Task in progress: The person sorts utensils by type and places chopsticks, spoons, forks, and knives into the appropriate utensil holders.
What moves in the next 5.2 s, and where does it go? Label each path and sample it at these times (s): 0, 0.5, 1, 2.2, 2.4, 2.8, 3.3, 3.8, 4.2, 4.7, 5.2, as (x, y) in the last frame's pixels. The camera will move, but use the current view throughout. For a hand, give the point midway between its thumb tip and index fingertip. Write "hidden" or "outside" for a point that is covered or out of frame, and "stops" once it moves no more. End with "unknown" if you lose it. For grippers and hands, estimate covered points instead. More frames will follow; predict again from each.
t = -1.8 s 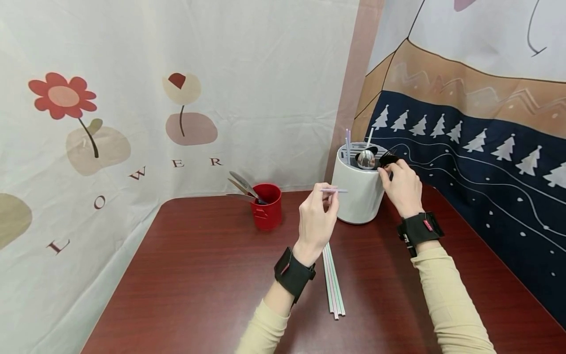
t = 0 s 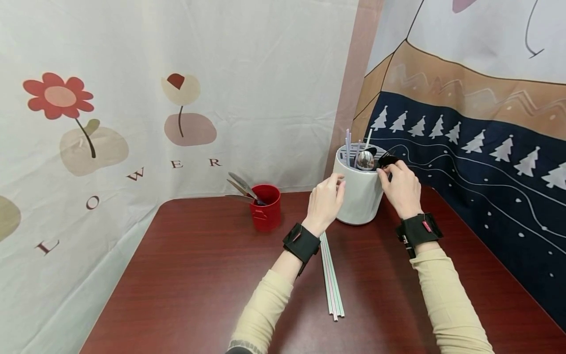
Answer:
gray-green chopstick: (325, 269) (325, 269) (325, 269) (322, 271) (321, 260) (325, 230) (333, 192) (335, 170) (339, 159) (344, 150) (342, 151)
left hand: (347, 179) (337, 206) (326, 231) (324, 255) (324, 248) (326, 220) (334, 191) (338, 172) (343, 160) (348, 152) (347, 157)

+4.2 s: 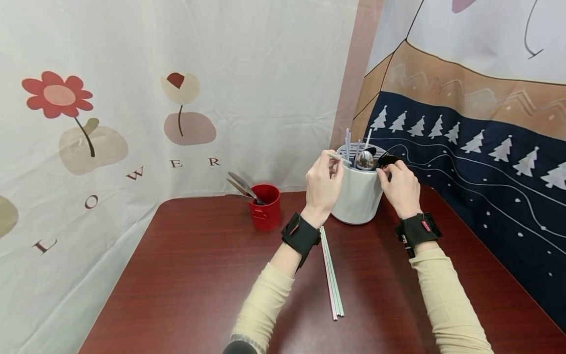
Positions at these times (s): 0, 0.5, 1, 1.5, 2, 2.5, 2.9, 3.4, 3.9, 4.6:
gray-green chopstick: (339, 158) (343, 150) (342, 151) (345, 144) (348, 145) hidden hidden hidden hidden hidden
pink chopstick: (328, 273) (328, 273) (328, 273) (328, 273) (328, 273) (328, 273) (328, 273) (328, 273) (326, 276) (326, 232)
left hand: (343, 159) (348, 152) (347, 156) (348, 148) (343, 173) (334, 216) (325, 237) (324, 254) (328, 260) (327, 223)

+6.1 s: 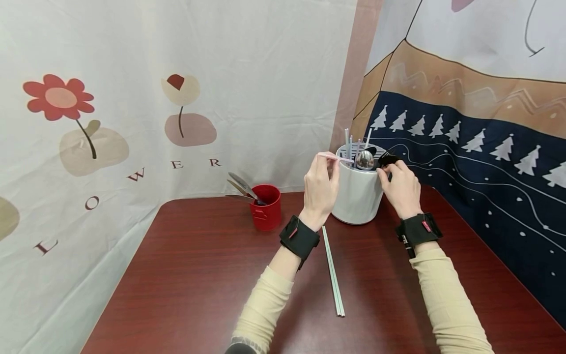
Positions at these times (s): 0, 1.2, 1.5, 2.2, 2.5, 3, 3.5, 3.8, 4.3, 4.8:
pink chopstick: (336, 158) (351, 145) stops
pale green chopstick: (332, 270) (332, 270) (332, 270) (332, 270) (332, 270) (331, 270) (329, 270) (326, 260) (326, 227) (338, 188)
left hand: (341, 158) (344, 163) (339, 185) (327, 232) (327, 247) (330, 253) (332, 253) (330, 245) (328, 214) (337, 184)

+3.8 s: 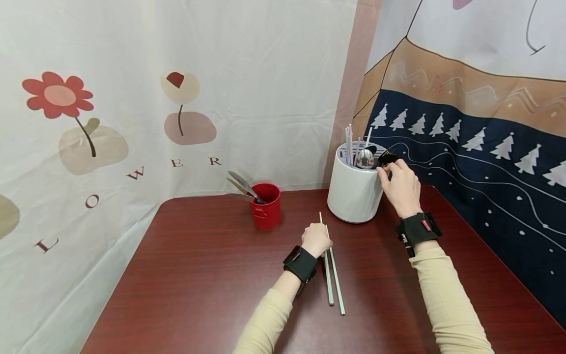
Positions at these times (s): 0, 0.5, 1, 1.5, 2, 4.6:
pale green chopstick: (325, 259) (326, 226) (338, 187) (337, 164) (340, 157) (349, 138)
left hand: (330, 244) (327, 213) (337, 183) (339, 164) (341, 157) (332, 253)

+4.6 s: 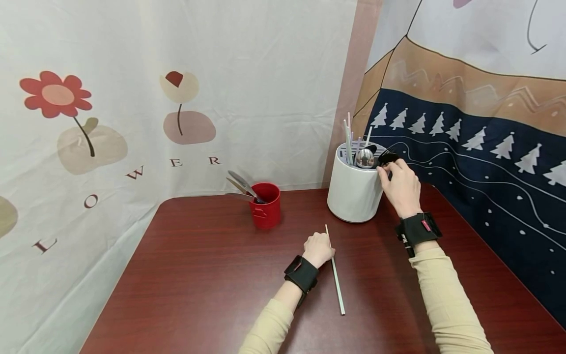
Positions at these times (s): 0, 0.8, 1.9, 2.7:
pale green chopstick: (334, 269) (327, 254) (332, 152) hidden
left hand: (332, 253) (331, 237) (336, 152) unknown

